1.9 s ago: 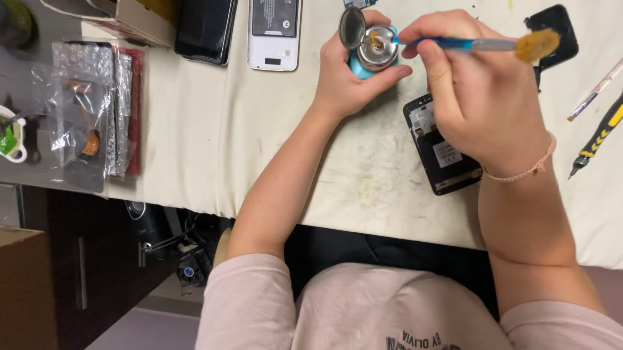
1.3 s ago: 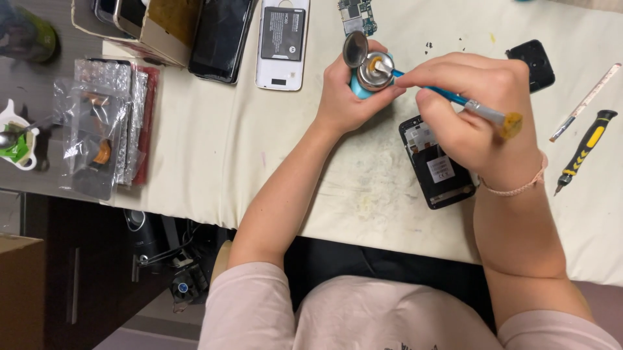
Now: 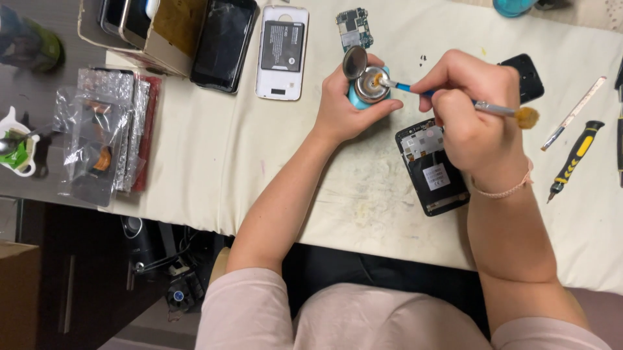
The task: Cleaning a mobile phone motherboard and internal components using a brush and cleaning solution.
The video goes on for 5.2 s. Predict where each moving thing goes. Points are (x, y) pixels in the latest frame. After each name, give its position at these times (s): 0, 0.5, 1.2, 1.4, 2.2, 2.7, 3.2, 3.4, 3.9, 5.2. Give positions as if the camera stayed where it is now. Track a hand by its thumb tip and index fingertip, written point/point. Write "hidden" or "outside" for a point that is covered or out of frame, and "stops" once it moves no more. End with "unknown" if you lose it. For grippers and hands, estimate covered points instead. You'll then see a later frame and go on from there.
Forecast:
blue double-ended brush: (448, 98) (452, 86) (430, 60) (423, 67) (422, 66) (411, 59) (424, 45) (417, 44) (421, 48) (430, 104)
left hand: (400, 104)/(380, 70) (401, 103)/(374, 52) (403, 106)/(381, 65) (398, 102)/(381, 65) (396, 98)/(382, 58) (388, 90)/(387, 66) (393, 96)/(385, 62) (389, 94)/(375, 50) (387, 94)/(385, 58) (394, 93)/(378, 52)
right hand: (444, 99)/(419, 98) (423, 70)/(417, 69) (408, 68)/(408, 66) (401, 75)/(406, 78) (401, 71)/(403, 69) (383, 81)/(373, 80) (386, 81)/(382, 79) (384, 82)/(376, 79) (384, 85)/(385, 96) (389, 76)/(383, 80)

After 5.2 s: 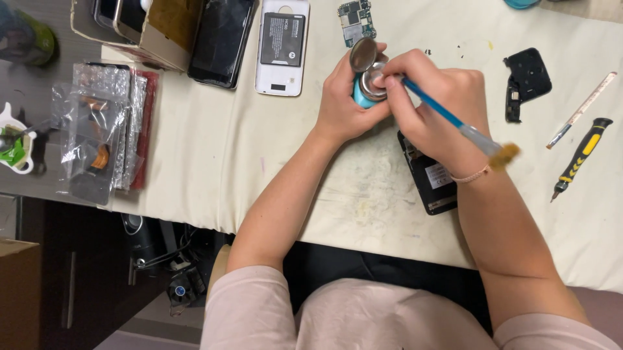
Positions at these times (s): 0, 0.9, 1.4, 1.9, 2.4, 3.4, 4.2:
blue double-ended brush: (433, 104) (416, 99) (468, 112) (404, 109) (430, 117) (446, 125) (513, 107)
turquoise plastic bottle: (367, 91) (365, 90) (374, 91) (377, 84) (384, 90) (393, 97) (383, 82)
metal pump cap with hinged lid: (374, 81) (373, 80) (377, 74) (391, 78) (414, 79) (424, 83) (482, 53)
left hand: (397, 91)/(381, 48) (393, 90)/(379, 48) (402, 94)/(385, 39) (388, 109)/(379, 65) (402, 104)/(391, 66) (415, 115)/(401, 69) (403, 93)/(379, 56)
right hand: (392, 74)/(385, 78) (383, 72)/(383, 77) (455, 44)/(441, 11) (371, 95)/(399, 67) (387, 86)/(431, 79) (423, 105)/(397, 64) (452, 67)/(480, 45)

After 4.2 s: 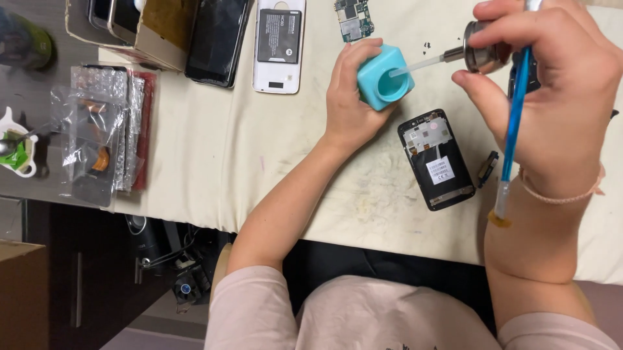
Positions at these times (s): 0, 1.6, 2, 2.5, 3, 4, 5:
blue double-ended brush: (517, 102) hidden (499, 151) (407, 111) (444, 64) (395, 84) (294, 46)
turquoise plastic bottle: (384, 78) (389, 90) (386, 85) (381, 81) (372, 71) (382, 69) (381, 76)
metal pump cap with hinged lid: (484, 47) hidden (515, 22) (515, 22) (515, 22) (515, 22) (489, 22)
left hand: (405, 88)/(379, 51) (420, 115)/(378, 82) (412, 108)/(370, 82) (405, 104)/(368, 76) (407, 89)/(353, 32) (385, 80)/(396, 64) (314, 44)/(329, 42)

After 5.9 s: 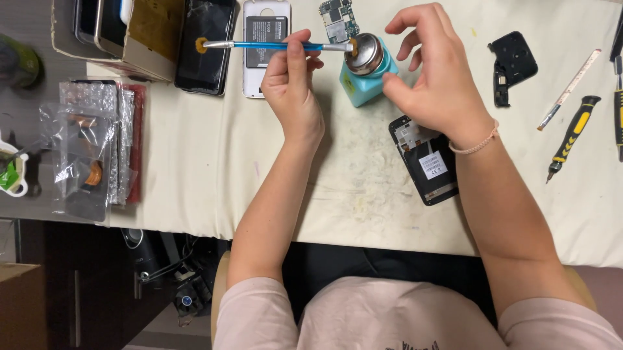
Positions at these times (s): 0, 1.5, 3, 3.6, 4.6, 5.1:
blue double-ended brush: (277, 46) (504, 125) (468, 143) (460, 154) (451, 159) (465, 149)
opened black phone chassis with white label: (427, 158) (427, 158) (437, 146) (433, 145) stops
left hand: (293, 46)/(309, 45) (401, 90)/(341, 36) (409, 150)/(404, 114) (405, 152)/(405, 112) stops
right hand: (393, 74)/(393, 35) (505, 117)/(489, 116) (465, 136)/(443, 124) (449, 150)/(439, 141) (439, 159)/(426, 151) (453, 146)/(442, 139)

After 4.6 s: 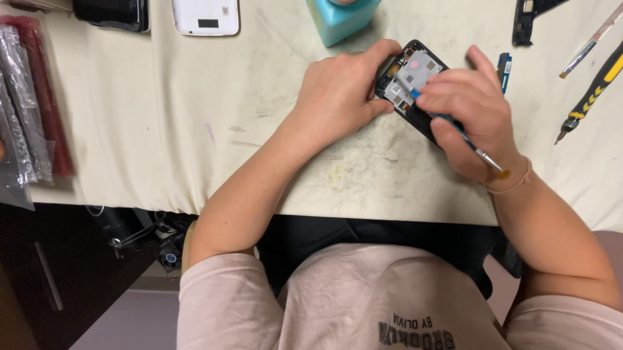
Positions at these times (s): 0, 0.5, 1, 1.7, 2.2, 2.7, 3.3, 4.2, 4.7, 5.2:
blue double-ended brush: (448, 120) (466, 107) (454, 127) (470, 122) (464, 136) (477, 110) (476, 110) (492, 112) (486, 116) (497, 118)
right hand: (432, 120)/(417, 109) (452, 103)/(439, 92) (444, 119)/(432, 114) (459, 114)/(445, 109) (452, 127)/(434, 127) (469, 104)/(451, 100) (469, 99)/(453, 94) (485, 108)/(466, 104) (478, 107)/(458, 105) (484, 114)/(465, 107)

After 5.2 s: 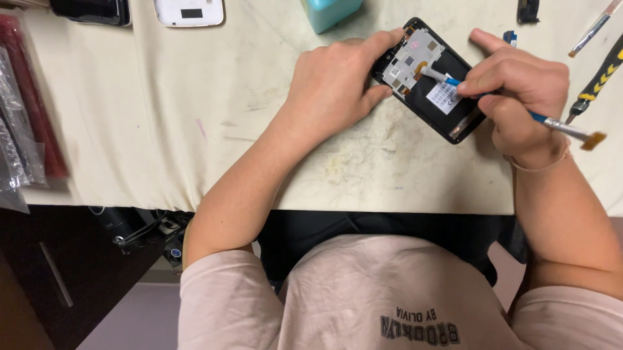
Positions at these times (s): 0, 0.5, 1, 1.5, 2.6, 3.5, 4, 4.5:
blue double-ended brush: (501, 102) (489, 112) (484, 110) (480, 113) (512, 88) (541, 74) (490, 113) (495, 112)
right hand: (487, 98)/(467, 92) (474, 109)/(450, 107) (475, 100)/(452, 102) (471, 103)/(449, 103) (480, 65)/(469, 71) (494, 62)/(482, 75) (456, 92)/(447, 102) (456, 103)/(446, 99)

